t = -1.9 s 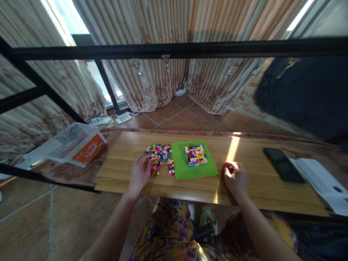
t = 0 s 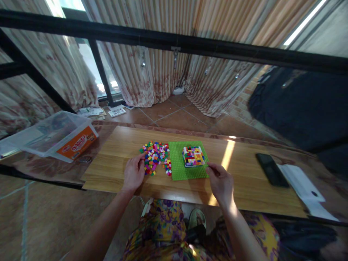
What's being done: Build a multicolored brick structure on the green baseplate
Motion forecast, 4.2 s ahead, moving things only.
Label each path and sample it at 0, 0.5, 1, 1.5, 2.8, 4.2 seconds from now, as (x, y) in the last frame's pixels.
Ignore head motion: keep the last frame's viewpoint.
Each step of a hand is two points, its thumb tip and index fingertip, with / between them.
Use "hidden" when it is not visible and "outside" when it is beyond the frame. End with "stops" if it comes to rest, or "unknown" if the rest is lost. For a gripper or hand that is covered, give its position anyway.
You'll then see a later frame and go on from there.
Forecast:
green baseplate with multicolored brick structure: (190, 160) (190, 160) (190, 160) (190, 160) (192, 160) (193, 168)
small pale brick: (207, 165) (206, 158) (203, 157) (202, 155) hidden hidden
right hand: (207, 167)/(206, 164) (205, 160)/(204, 158) (202, 159)/(203, 158) (203, 154)/(203, 160) (188, 160)/(196, 145) (167, 176)/(167, 178)

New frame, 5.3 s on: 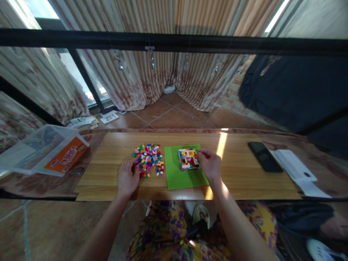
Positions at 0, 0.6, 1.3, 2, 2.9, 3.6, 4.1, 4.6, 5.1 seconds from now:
small white brick: hidden hidden hidden hidden (158, 175) (170, 165) (199, 153) (195, 153) (195, 152)
right hand: (199, 152)/(198, 151) (198, 152)/(197, 150) (197, 148)/(196, 149) (201, 147)/(197, 151) (161, 177)/(159, 178) (172, 167)/(167, 166) (200, 154)/(199, 153) (197, 153)/(193, 153) (196, 152)/(195, 150)

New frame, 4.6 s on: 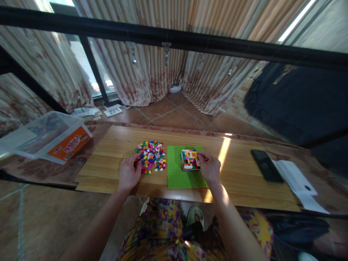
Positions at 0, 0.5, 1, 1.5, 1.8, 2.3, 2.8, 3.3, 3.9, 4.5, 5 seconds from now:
small magenta brick: hidden hidden hidden hidden hidden hidden (160, 170) (197, 157) stops
right hand: (200, 155)/(196, 154) (199, 154)/(198, 152) (200, 153)/(200, 149) (199, 153)/(200, 150) (207, 156)/(207, 153) (168, 167)/(164, 168) (161, 171)/(160, 173) (197, 158)/(195, 157) (200, 154)/(199, 155) (200, 156)/(199, 156) (198, 155)/(196, 154)

